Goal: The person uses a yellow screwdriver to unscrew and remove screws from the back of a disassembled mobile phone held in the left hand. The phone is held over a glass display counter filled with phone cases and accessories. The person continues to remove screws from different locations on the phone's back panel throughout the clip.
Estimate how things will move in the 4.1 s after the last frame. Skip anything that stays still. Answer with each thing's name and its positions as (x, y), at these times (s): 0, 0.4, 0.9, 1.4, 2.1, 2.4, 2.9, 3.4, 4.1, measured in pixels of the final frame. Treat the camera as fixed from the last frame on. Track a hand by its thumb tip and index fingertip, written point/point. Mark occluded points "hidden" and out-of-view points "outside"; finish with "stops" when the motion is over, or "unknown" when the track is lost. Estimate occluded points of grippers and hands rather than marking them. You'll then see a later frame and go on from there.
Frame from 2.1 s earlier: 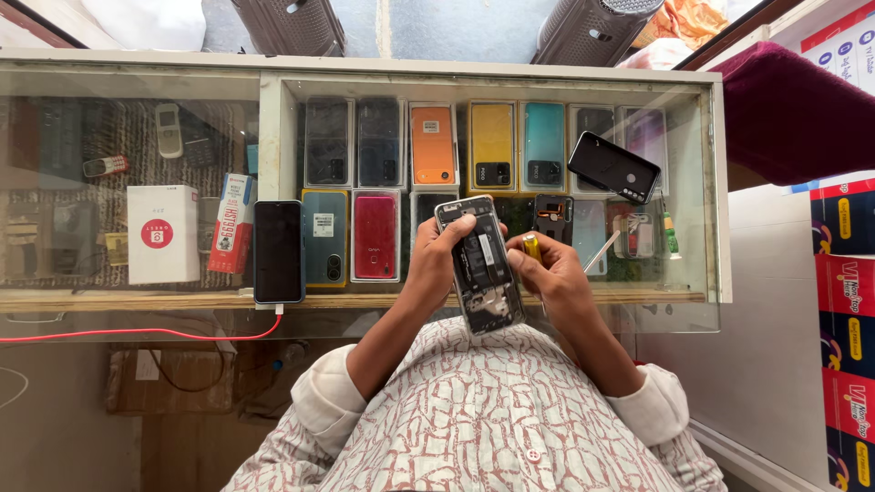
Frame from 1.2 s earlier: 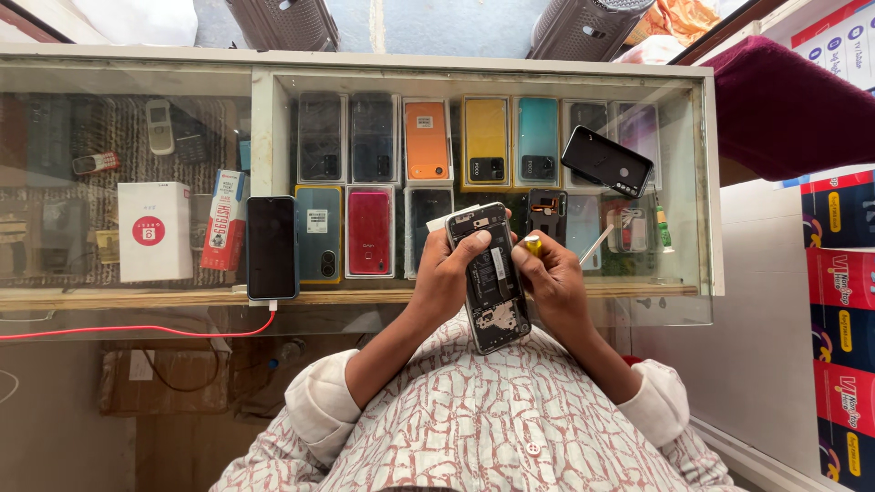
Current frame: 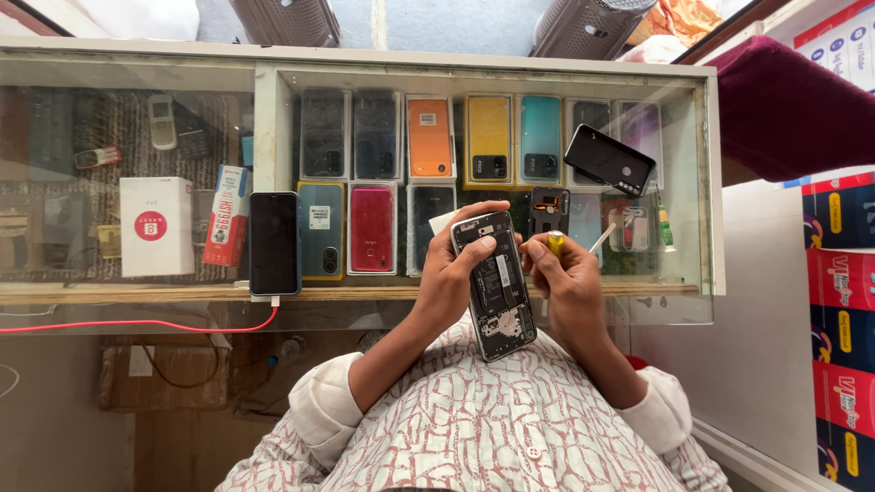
disassembled phone with exposed battery: (494, 284) (501, 286) (503, 278) (504, 280) (504, 283) (504, 285) (499, 280) (499, 283) (481, 271)
yellow screwdriver: (555, 247) (551, 255) (559, 249) (559, 250) (534, 268) (543, 275) (591, 278) (561, 260) (583, 253)
left hand: (490, 243)/(503, 207) (498, 244)/(512, 210) (507, 237)/(519, 203) (508, 239)/(520, 204) (506, 240)/(517, 208) (507, 244)/(519, 211) (497, 240)/(510, 206) (501, 243)/(514, 208) (466, 227)/(492, 215)
right hand: (535, 246)/(524, 251) (525, 252)/(523, 260) (532, 259)/(526, 251) (530, 257)/(526, 253) (525, 264)/(537, 259) (523, 271)/(536, 261) (558, 262)/(566, 287) (527, 260)/(522, 262) (552, 243)/(545, 237)

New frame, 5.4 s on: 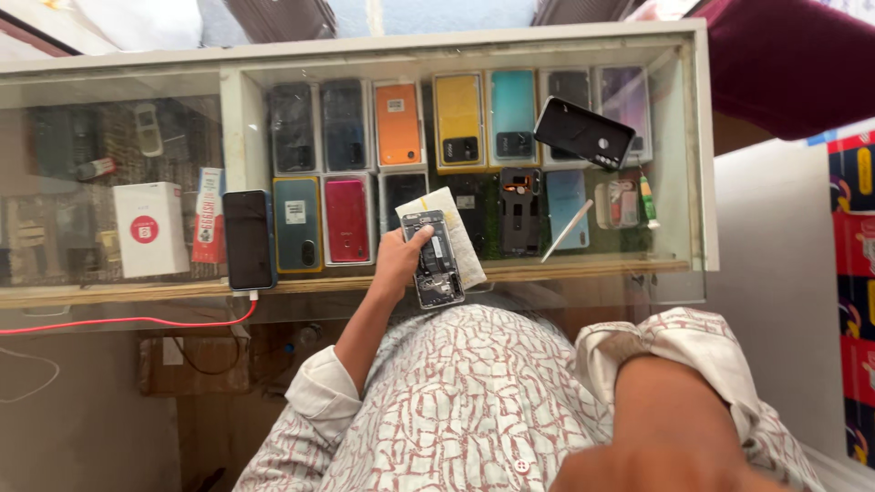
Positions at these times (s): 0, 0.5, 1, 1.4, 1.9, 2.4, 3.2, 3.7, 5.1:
yellow screwdriver: hidden (512, 238) (468, 253) (456, 265) (458, 263) (464, 260) (462, 259) stops
left hand: (429, 230)/(436, 233) (433, 226)/(432, 234) (437, 229)/(409, 211) (437, 232)/(402, 203) (445, 265)/(407, 211) (458, 253)/(403, 212) (456, 247)/(408, 209) stops
right hand: outside (508, 222)/(481, 225) (455, 242)/(457, 231) (446, 254)/(444, 241) (447, 252)/(442, 238) (451, 248)/(451, 235) (449, 249)/(452, 237) (445, 247)/(451, 234) (447, 242)/(449, 231)

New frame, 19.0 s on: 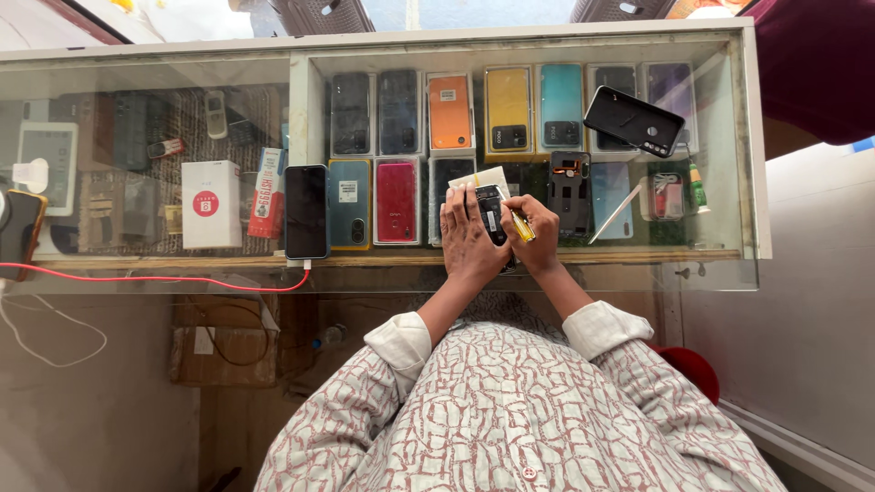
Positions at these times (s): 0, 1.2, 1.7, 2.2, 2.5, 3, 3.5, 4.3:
yellow screwdriver: (521, 225) (507, 185) (494, 191) (506, 175) (494, 187) (518, 174) (561, 254) (524, 261)
flat white packet: (491, 180) (491, 180) (491, 180) (491, 180) (491, 180) (491, 180) (491, 180) (515, 193)
left hand: (514, 229)/(465, 183) (517, 232)/(465, 183) (517, 234)/(465, 183) (517, 232)/(465, 182) (517, 234)/(466, 183) (517, 232)/(464, 182) (524, 237)/(465, 179) (495, 255)/(487, 180)
right hand: (500, 202)/(502, 198) (488, 187)/(492, 175) (491, 182)/(496, 178) (483, 188)/(490, 179) (487, 180)/(491, 175) (492, 168)/(497, 173) (552, 269)/(561, 261) (502, 266)/(494, 253)

